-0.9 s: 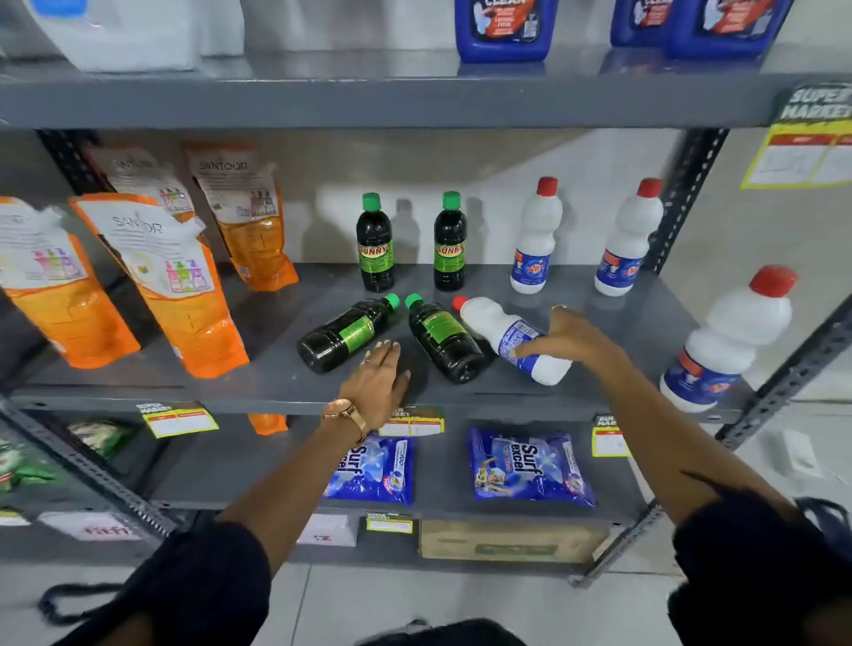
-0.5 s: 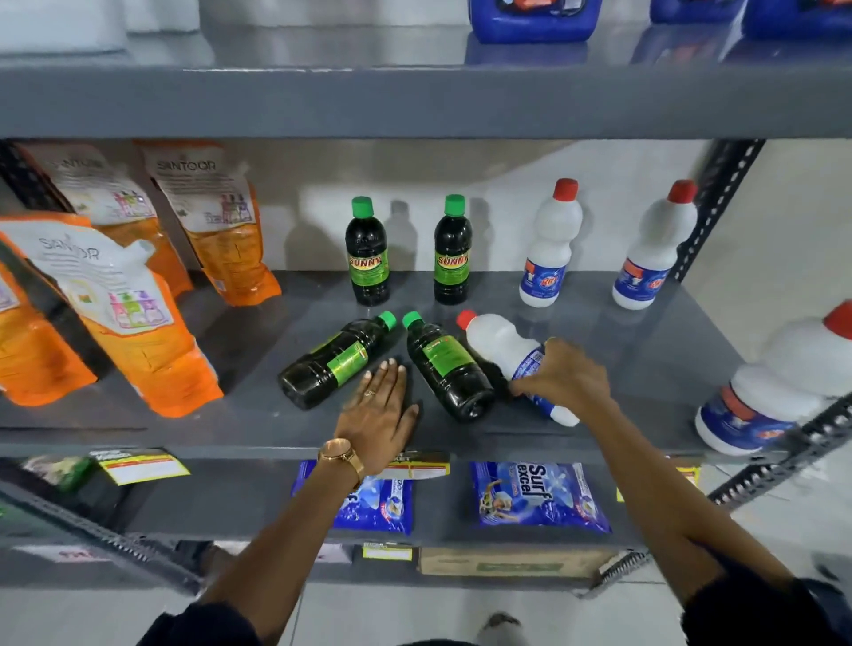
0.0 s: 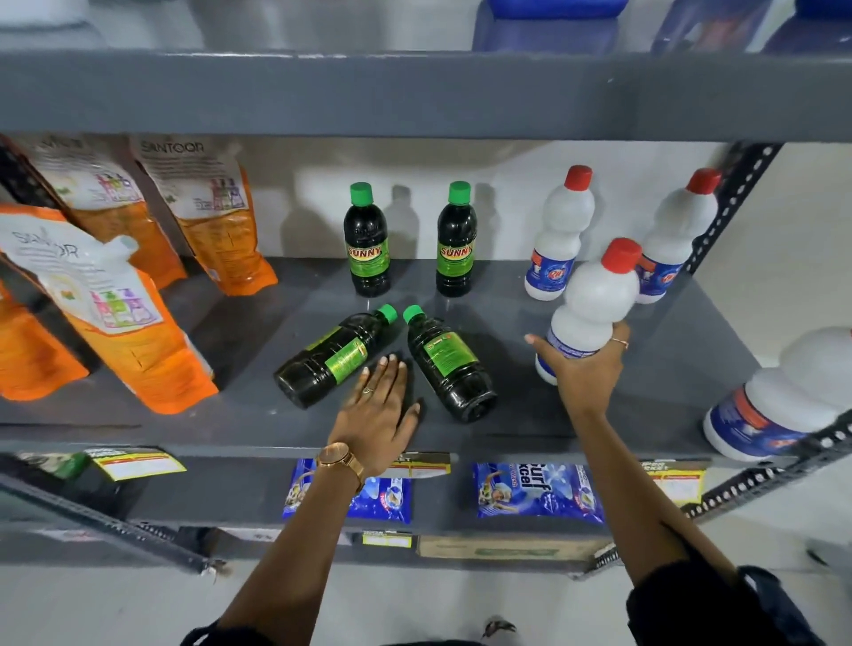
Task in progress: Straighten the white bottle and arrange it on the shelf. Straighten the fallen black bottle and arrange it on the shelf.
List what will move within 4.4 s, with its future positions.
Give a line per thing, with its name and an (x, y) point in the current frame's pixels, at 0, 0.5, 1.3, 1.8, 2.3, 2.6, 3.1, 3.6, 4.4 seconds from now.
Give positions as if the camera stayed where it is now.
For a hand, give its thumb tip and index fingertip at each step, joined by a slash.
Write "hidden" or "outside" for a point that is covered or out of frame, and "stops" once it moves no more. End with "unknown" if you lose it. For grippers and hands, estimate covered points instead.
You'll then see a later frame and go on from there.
white bottle with red cap: (586, 316) (584, 311) (589, 311) (605, 346) (618, 379) stops
black bottle with green cap: (450, 365) (450, 365) (450, 365) (450, 365) (450, 365) (450, 365) (445, 359) (489, 324) (482, 329)
left hand: (416, 403)/(401, 360) (416, 405)/(399, 360) (416, 403)/(400, 360) (416, 406)/(399, 360) (419, 407)/(400, 362) (407, 412)/(404, 372) (299, 417)/(274, 357) stops
right hand: (531, 336)/(596, 312) (537, 359)/(593, 327) (541, 363)/(594, 343) (552, 404)/(598, 381) (559, 437)/(606, 412) (557, 474)/(603, 459) (417, 380)/(461, 361) (426, 345)/(501, 331) (421, 364)/(493, 344)

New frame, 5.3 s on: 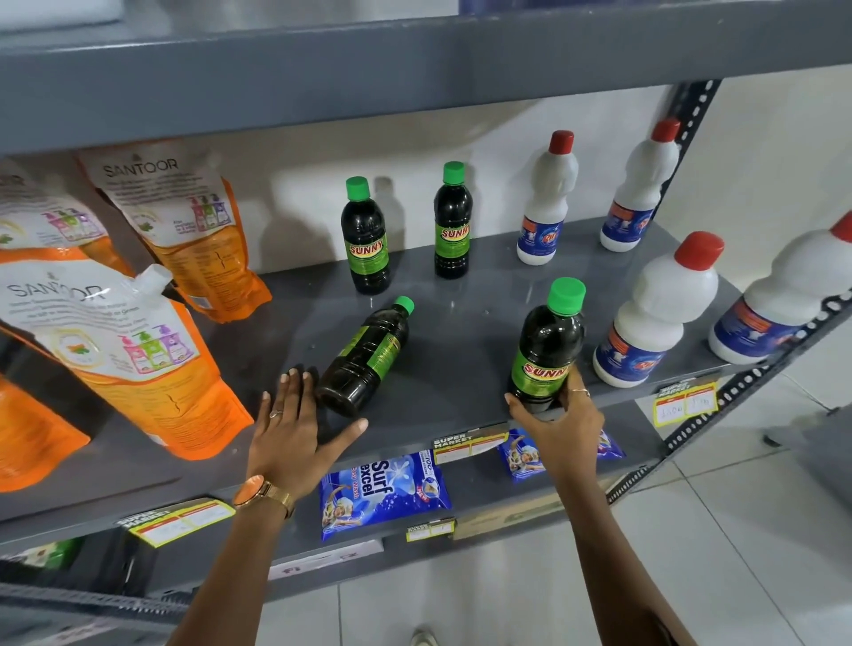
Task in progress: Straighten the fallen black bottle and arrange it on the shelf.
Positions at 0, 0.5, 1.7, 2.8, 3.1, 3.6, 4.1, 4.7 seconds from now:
black bottle with green cap: (547, 346) (550, 347) (550, 347) (550, 347) (550, 347) (544, 347) (529, 352) (524, 351)
black bottle with green cap: (366, 357) (366, 357) (396, 305) (400, 372) (396, 374) stops
left hand: (360, 423)/(305, 370) (360, 420)/(307, 367) (360, 415)/(304, 364) (358, 421)/(304, 369) (354, 426)/(311, 374) (433, 435)/(386, 393) (444, 441)/(354, 379) (562, 407)/(478, 369)
right hand: (505, 398)/(553, 359) (379, 347)/(423, 381) (357, 355)/(408, 313) (391, 441)/(409, 394) (392, 451)/(420, 379) (504, 405)/(537, 359) (504, 421)/(534, 362) (612, 379)/(641, 347)

